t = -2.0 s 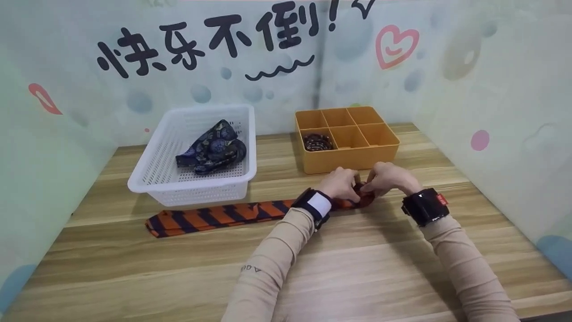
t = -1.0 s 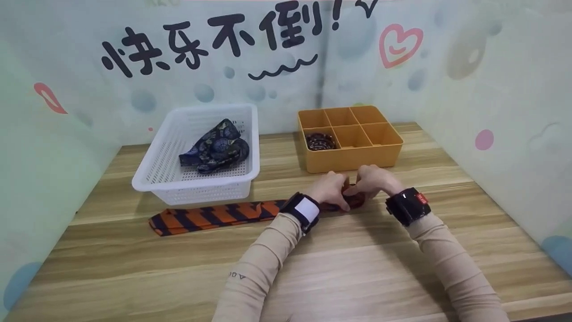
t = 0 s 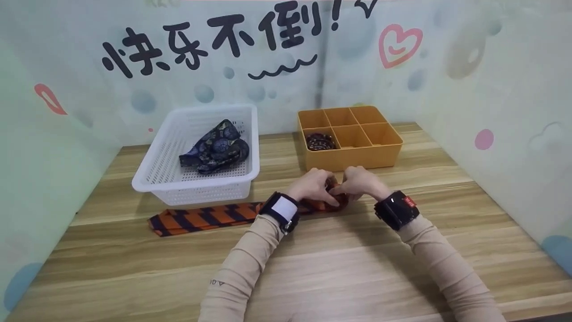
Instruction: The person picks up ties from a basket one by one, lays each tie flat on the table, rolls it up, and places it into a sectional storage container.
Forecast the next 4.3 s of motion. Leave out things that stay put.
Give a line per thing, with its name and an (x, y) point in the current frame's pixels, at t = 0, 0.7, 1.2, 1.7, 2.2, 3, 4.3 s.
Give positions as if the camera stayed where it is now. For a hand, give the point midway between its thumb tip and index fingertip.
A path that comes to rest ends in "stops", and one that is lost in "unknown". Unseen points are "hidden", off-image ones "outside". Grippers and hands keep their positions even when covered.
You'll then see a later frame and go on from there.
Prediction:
orange and navy striped tie: (250, 213) (239, 214) (237, 215) (232, 215) (232, 214) (279, 216) (281, 216)
left hand: (336, 190) (317, 192) (319, 190) (309, 195) (313, 192) (306, 203) (315, 201)
right hand: (337, 188) (328, 193) (326, 193) (319, 194) (323, 195) (324, 199) (326, 200)

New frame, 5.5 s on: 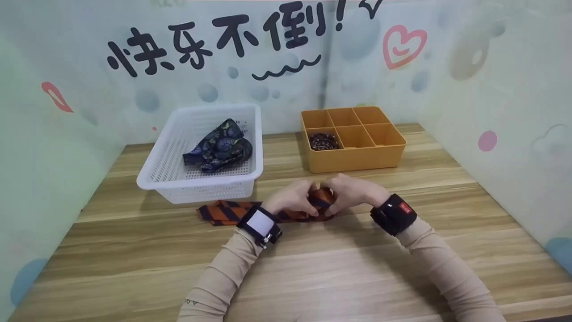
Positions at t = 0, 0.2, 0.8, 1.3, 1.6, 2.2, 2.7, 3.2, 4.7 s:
orange and navy striped tie: (290, 216) (289, 216) (292, 216) (295, 215) (308, 203) stops
left hand: (316, 198) (313, 199) (316, 195) (317, 197) (306, 200) (303, 200) (305, 200) (306, 197) (310, 196)
right hand: (325, 200) (322, 200) (320, 199) (322, 199) (318, 199) (315, 200) (317, 201) (313, 202) (314, 197)

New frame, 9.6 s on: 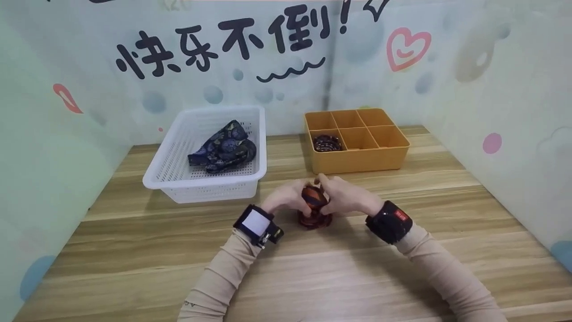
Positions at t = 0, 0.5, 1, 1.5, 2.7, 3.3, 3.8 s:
orange and navy striped tie: (314, 204) (311, 201) (307, 199) (330, 179) (350, 137) stops
left hand: (310, 196) (306, 200) (311, 194) (319, 156) (329, 155) stops
right hand: (319, 192) (312, 195) (304, 194) (329, 170) (348, 131) (348, 134) (345, 143)

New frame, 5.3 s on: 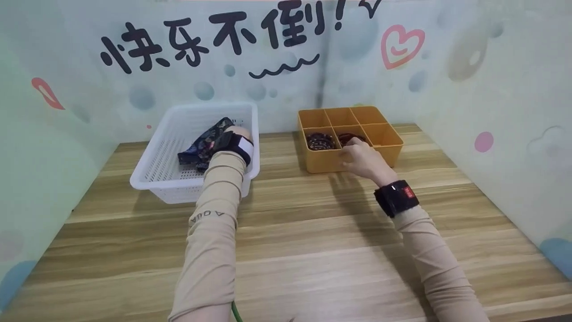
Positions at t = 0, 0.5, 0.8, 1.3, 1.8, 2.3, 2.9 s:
navy floral tie: (204, 146) (212, 141) (216, 138) (221, 135) (220, 122) (244, 101) hidden
right hand: (340, 154) (338, 154) (337, 152) (328, 152) (311, 154) (277, 147) unknown

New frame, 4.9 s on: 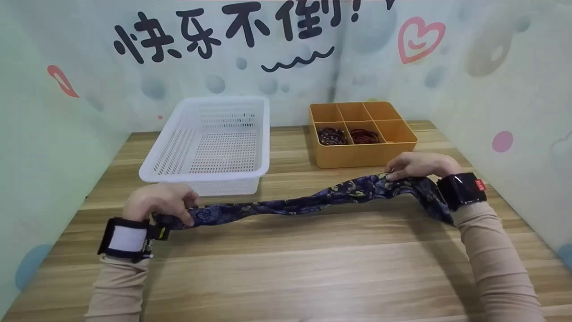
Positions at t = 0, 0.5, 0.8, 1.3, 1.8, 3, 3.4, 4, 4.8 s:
right hand: (386, 174) (387, 182) (405, 186) (432, 188) unknown

